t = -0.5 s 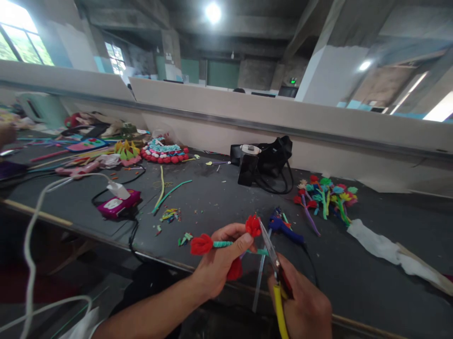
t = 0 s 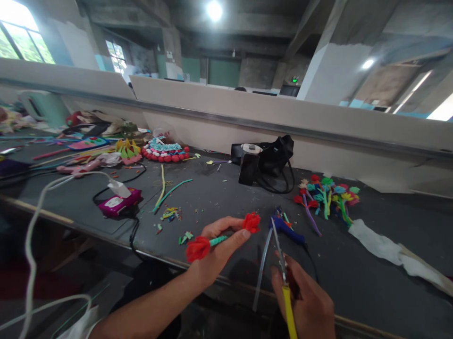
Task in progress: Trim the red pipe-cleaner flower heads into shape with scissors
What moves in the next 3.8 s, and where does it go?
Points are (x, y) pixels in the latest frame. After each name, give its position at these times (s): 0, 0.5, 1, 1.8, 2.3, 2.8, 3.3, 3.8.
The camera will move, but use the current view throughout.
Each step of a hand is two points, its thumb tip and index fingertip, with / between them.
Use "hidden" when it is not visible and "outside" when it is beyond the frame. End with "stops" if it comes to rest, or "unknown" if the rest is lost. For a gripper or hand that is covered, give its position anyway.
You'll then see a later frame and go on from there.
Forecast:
bunch of red pipe-cleaner flowers: (219, 240) (219, 249) (219, 246) (216, 246) (215, 248) (212, 251) (210, 239) (218, 232)
yellow-handled scissors: (285, 277) (283, 281) (285, 285) (286, 296) (285, 299) (280, 304) (279, 298) (282, 272)
left hand: (250, 231)/(249, 229) (247, 236)/(250, 229) (246, 233)/(252, 229) (242, 235)/(245, 231) (242, 235)/(244, 234) (239, 240)/(243, 239) (235, 234)/(238, 230) (243, 226)/(242, 226)
right hand: (279, 270)/(280, 257) (280, 282)/(277, 265) (281, 285)/(277, 271) (283, 296)/(276, 279) (283, 299)/(273, 285) (287, 309)/(272, 298) (279, 298)/(271, 299) (275, 273)/(276, 258)

